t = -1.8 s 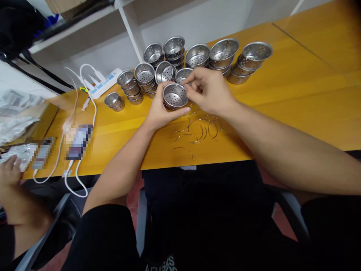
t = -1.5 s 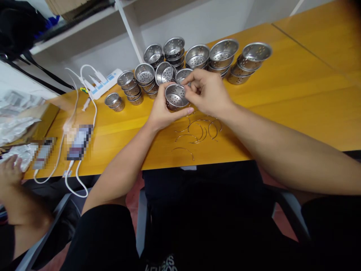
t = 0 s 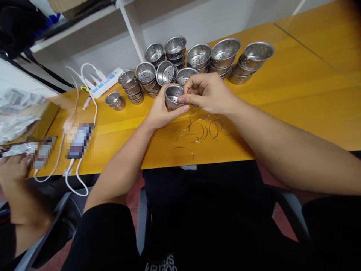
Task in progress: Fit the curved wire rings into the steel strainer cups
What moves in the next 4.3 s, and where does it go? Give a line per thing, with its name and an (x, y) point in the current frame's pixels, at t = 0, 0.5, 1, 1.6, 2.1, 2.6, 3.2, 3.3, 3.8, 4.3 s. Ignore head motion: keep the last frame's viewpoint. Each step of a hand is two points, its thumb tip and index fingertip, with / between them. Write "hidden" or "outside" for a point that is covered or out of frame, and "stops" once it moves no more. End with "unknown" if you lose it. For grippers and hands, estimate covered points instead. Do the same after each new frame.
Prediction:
perforated steel strainer cup: (175, 96) (172, 94) (171, 95) (150, 100) stops
perforated steel strainer cup: (114, 99) (114, 99) (114, 99) (114, 99) (114, 99) (114, 99) (112, 97) (111, 97) (154, 85) (179, 102)
curved wire ring: (181, 94) (179, 91) (173, 96) hidden hidden hidden hidden hidden hidden hidden
left hand: (185, 111)/(179, 86) (181, 109)/(174, 81) (180, 111)/(174, 82) (158, 108)/(147, 96) (153, 110)/(146, 103) (116, 84)/(105, 93) (124, 92)/(116, 98) (130, 95)/(125, 99) (176, 100)/(156, 76) (186, 116)/(178, 96)
right hand: (173, 105)/(186, 98) (176, 96)/(180, 92) (178, 109)/(173, 103) (185, 84)/(181, 70) (186, 80)/(182, 82) (177, 92)/(175, 80) (186, 81)/(183, 83) (187, 88)/(184, 90) (206, 121)/(209, 116) (199, 121)/(202, 120)

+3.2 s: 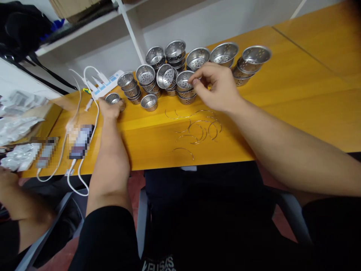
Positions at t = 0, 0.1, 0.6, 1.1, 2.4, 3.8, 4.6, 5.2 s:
perforated steel strainer cup: (113, 99) (113, 99) (154, 88) (179, 104) (168, 95) (170, 93) (167, 87) (155, 82)
curved wire ring: hidden hidden hidden hidden (183, 111) (186, 104) (184, 105) (182, 105)
left hand: (126, 94)/(117, 99) (131, 96)/(126, 101) (176, 102)/(157, 78) (186, 117)/(178, 98) (173, 115)/(165, 87) (180, 113)/(169, 89) (177, 113)/(166, 89) (169, 111)/(158, 89)
right hand: (185, 84)/(183, 85) (187, 90)/(184, 92) (206, 122)/(208, 117) (199, 123)/(202, 122) (189, 115)/(184, 114) (190, 108)/(192, 108) (190, 108)/(186, 110) (186, 107)/(186, 109)

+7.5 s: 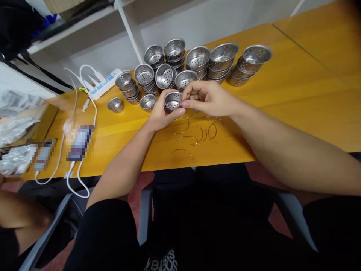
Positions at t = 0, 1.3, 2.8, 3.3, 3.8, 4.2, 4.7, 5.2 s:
perforated steel strainer cup: (174, 102) (173, 99) (144, 100) stops
perforated steel strainer cup: (116, 105) (116, 105) hidden hidden (105, 79) (118, 78) (132, 79) (146, 88)
left hand: (184, 112)/(178, 92) (185, 110)/(174, 85) (132, 82)/(122, 98) unknown
right hand: (180, 112)/(183, 104) (180, 109)/(176, 105) (184, 107)/(181, 108) (183, 120)/(181, 117) (199, 121)/(197, 122) (200, 116)/(198, 116) (212, 114)/(210, 115) (206, 120)/(210, 117)

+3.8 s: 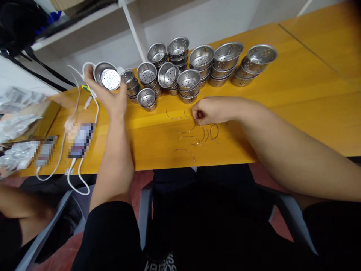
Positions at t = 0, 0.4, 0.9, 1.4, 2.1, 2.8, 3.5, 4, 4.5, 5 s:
perforated steel strainer cup: (107, 77) (120, 76) (135, 77) (148, 86) (153, 83) (167, 93) stops
curved wire ring: hidden hidden (204, 117) (204, 118) (202, 118) (197, 118) (191, 84) (189, 87) (190, 82) (189, 87)
left hand: (123, 84)/(91, 68) (138, 82)/(110, 61) (153, 85)/(126, 66) (164, 96)/(145, 76) (172, 92)/(150, 69) (171, 110)/(165, 82) (171, 107)/(162, 79) (169, 107)/(161, 79) (173, 105)/(164, 77) (174, 107)/(165, 81)
right hand: (200, 121)/(198, 122) (201, 116)/(200, 116) (214, 114)/(212, 115) (208, 120)/(212, 117) (207, 117)/(207, 113) (204, 118)/(207, 117) (185, 91)/(188, 89) (182, 94)/(186, 91) (183, 85)/(185, 83) (182, 89)/(185, 92)

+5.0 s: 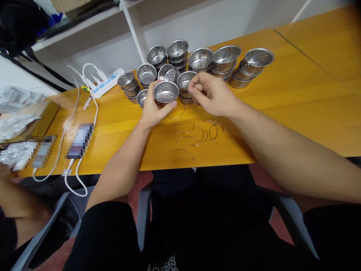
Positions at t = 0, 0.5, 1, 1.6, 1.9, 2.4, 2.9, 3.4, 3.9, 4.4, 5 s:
perforated steel strainer cup: (166, 93) (178, 98) (180, 100) (178, 101) (177, 100) (177, 101) (175, 99) (173, 98) (173, 96) (174, 98) (171, 96)
curved wire ring: (189, 88) (186, 89) (186, 91) (183, 99) (182, 98) (182, 98) (180, 94) (177, 96) (177, 96) (175, 99) hidden
left hand: (174, 108)/(165, 82) (187, 114)/(176, 86) (193, 115)/(180, 86) (188, 115)/(181, 92) (187, 113)/(181, 90) (186, 113)/(181, 90) (185, 110)/(177, 89) (183, 109)/(177, 87) (182, 110)/(173, 84) (182, 112)/(175, 88) (179, 110)/(170, 84)
right hand: (181, 90)/(185, 93) (178, 88)/(183, 92) (177, 90)/(180, 90) (180, 108)/(187, 101) (178, 111)/(185, 103) (177, 111)/(186, 103) (178, 102)/(181, 94) (179, 107)/(180, 101) (179, 107)/(179, 101) (179, 113)/(177, 107) (181, 106)/(177, 93)

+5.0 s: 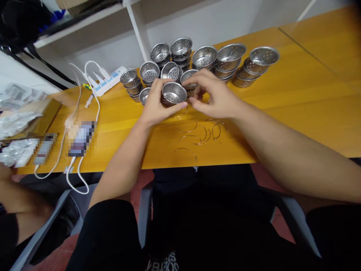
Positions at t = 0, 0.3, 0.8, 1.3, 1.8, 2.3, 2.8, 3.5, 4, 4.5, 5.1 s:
perforated steel strainer cup: (174, 94) (163, 85) (177, 97) (174, 101) (171, 100) stops
stack of steel strainer cups: (161, 55) (161, 55) (161, 55) (161, 55) (161, 55) (161, 55) (160, 53) (134, 60) (113, 73) (108, 84) (105, 93)
left hand: (182, 109)/(173, 82) (170, 93)/(160, 73) (183, 104)/(174, 91) (171, 111)/(176, 98) (169, 92)/(166, 85) (155, 57)/(148, 37) (161, 68)/(154, 52) (143, 70)/(132, 60) (145, 82)/(125, 61) unknown
right hand: (184, 104)/(180, 91) (182, 118)/(174, 114) (189, 128)/(187, 130) (199, 123)/(197, 125) stops

